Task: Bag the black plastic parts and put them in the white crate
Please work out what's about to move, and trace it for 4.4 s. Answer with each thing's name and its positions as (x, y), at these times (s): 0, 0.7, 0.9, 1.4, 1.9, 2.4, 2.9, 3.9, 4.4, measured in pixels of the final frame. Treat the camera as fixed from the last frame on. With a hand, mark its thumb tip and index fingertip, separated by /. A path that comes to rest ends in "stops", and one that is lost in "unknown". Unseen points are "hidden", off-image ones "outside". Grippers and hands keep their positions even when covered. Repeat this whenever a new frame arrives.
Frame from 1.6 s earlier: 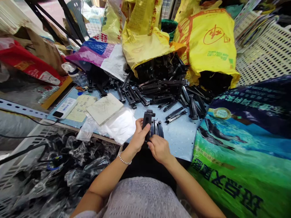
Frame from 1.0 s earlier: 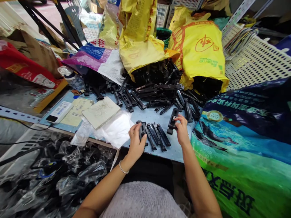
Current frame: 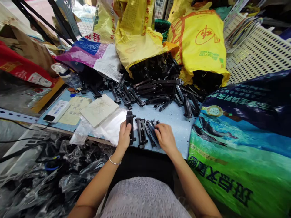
black slotted plastic part: (146, 129) (144, 131) (160, 132) stops
black slotted plastic part: (187, 107) (187, 112) (160, 128) (146, 131) (143, 135) (146, 134) (165, 126) (144, 122) (134, 139)
clear plastic bag: hidden hidden hidden hidden hidden (125, 125) (132, 121) (134, 125) (133, 124)
right hand: (155, 133)/(154, 132) (189, 116)/(183, 120) (170, 131)/(162, 138) (153, 130)/(153, 135) (161, 139)/(159, 130) (162, 133)/(155, 125) (164, 136)/(161, 133) (151, 132)/(148, 130) (145, 143)/(139, 150)

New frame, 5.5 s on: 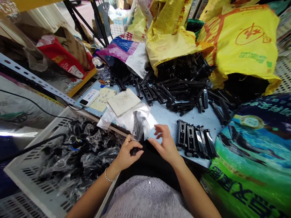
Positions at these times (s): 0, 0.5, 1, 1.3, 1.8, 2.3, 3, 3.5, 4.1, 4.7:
black slotted plastic part: (191, 140) (191, 140) (191, 140) (191, 140) (191, 140) (191, 140) (191, 140) (183, 132) (163, 125) (148, 127)
black slotted plastic part: (181, 136) (181, 136) (176, 134) (161, 115) (146, 121) (149, 126) (101, 148) hidden hidden hidden
black slotted plastic part: (137, 130) (115, 156) hidden hidden hidden hidden hidden hidden hidden hidden
clear plastic bag: (140, 126) (117, 155) hidden hidden hidden hidden hidden hidden hidden hidden
clear plastic bag: hidden hidden (140, 121) (140, 119) (137, 122) (142, 118) (104, 149) hidden hidden hidden
left hand: (141, 151)/(141, 148) (106, 159)/(108, 158) (100, 131)/(99, 133) (139, 131)/(140, 130) (139, 122)/(139, 122) (142, 132)/(148, 123) (96, 141)/(95, 141) (94, 130)/(91, 133) (145, 125)/(143, 127) (137, 126)/(143, 117)
right hand: (151, 138)/(150, 128) (154, 156)/(147, 150) (183, 126)/(176, 126) (162, 123)/(167, 113) (149, 126)/(145, 124) (150, 132)/(152, 123) (167, 142)/(160, 135) (193, 134)/(179, 125) (175, 128)/(171, 122) (156, 131)/(148, 138)

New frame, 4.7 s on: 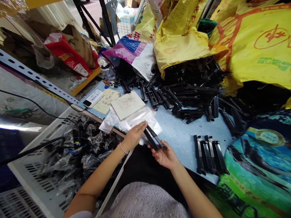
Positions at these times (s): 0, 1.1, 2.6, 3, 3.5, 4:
long black plastic part: (202, 155) (198, 151) (157, 124) (153, 137) (127, 143) hidden
clear plastic bag: hidden (144, 126) (142, 127) (148, 126) (130, 143) hidden
left hand: (141, 133)/(148, 125) (102, 128)/(99, 131) (143, 127)/(146, 128) (141, 131)/(148, 120) (120, 163)/(126, 159) (93, 138)/(92, 140)
right hand: (161, 139)/(152, 146) (197, 162)/(206, 157) (158, 131)/(154, 129) (162, 140)/(154, 145) (166, 160)/(160, 150) (165, 152)/(161, 143)

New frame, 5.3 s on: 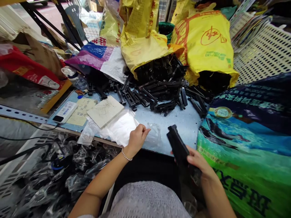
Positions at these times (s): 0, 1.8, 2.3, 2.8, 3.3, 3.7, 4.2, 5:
long black plastic part: hidden hidden (125, 99) (144, 114) (154, 132) (152, 128) (154, 134) (174, 149)
long black plastic part: hidden hidden hidden hidden hidden (167, 107) (164, 107) (154, 130)
right hand: (183, 154)/(173, 142) (142, 145)/(142, 146) (143, 128)/(143, 130) (162, 118)/(157, 114) (167, 124)/(164, 119) (157, 138)/(160, 143) (167, 112)/(163, 113) (165, 116)/(163, 119)

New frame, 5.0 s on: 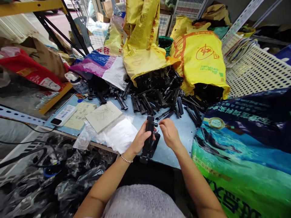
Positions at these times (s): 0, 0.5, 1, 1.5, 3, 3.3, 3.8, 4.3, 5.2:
long black plastic part: (148, 138) (165, 122) (158, 153) (158, 158) (171, 142) stops
long black plastic part: hidden hidden hidden hidden (144, 132) (149, 143) (157, 141) (164, 140) (164, 140)
long black plastic part: hidden hidden hidden hidden (166, 117) (167, 117) (154, 137) (140, 137) (148, 141)
long black plastic part: hidden hidden hidden hidden hidden hidden (170, 120) (170, 120) (148, 136)
left hand: (152, 131)/(152, 121) (156, 139)/(159, 136) (160, 141)/(167, 142) (161, 145)/(161, 141) (145, 133)/(144, 129) (148, 138)/(145, 138) (156, 137)/(156, 127) (143, 133)/(140, 132) (150, 133)/(150, 128)
right hand: (160, 124)/(158, 128) (171, 120)/(168, 123) (166, 119)/(165, 125) (165, 137)/(167, 137) (154, 136)/(152, 140) (168, 124)/(163, 120) (160, 129)/(159, 129) (160, 133)/(157, 134) (155, 131)/(154, 141)

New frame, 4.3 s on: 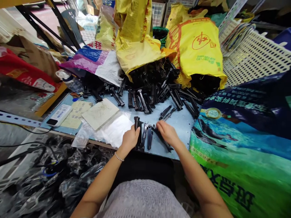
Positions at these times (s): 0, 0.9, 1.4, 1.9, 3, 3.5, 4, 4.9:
long black plastic part: (137, 131) (144, 134) (150, 138) (150, 138) (150, 138) (150, 138) (150, 138) hidden
long black plastic part: (167, 113) (145, 129) (144, 134) (143, 138) (147, 139) (151, 139) (151, 139) hidden
black slotted plastic part: hidden hidden hidden hidden (142, 133) (206, 111) hidden hidden
green and blue woven sack: (243, 148) (243, 148) (243, 148) (243, 148) (243, 148) (243, 148) (264, 162) (247, 150)
left hand: (141, 128)/(138, 127) (147, 127)/(147, 122) unknown
right hand: (158, 126)/(155, 128) (152, 124)/(151, 134) (171, 107)/(170, 104) unknown

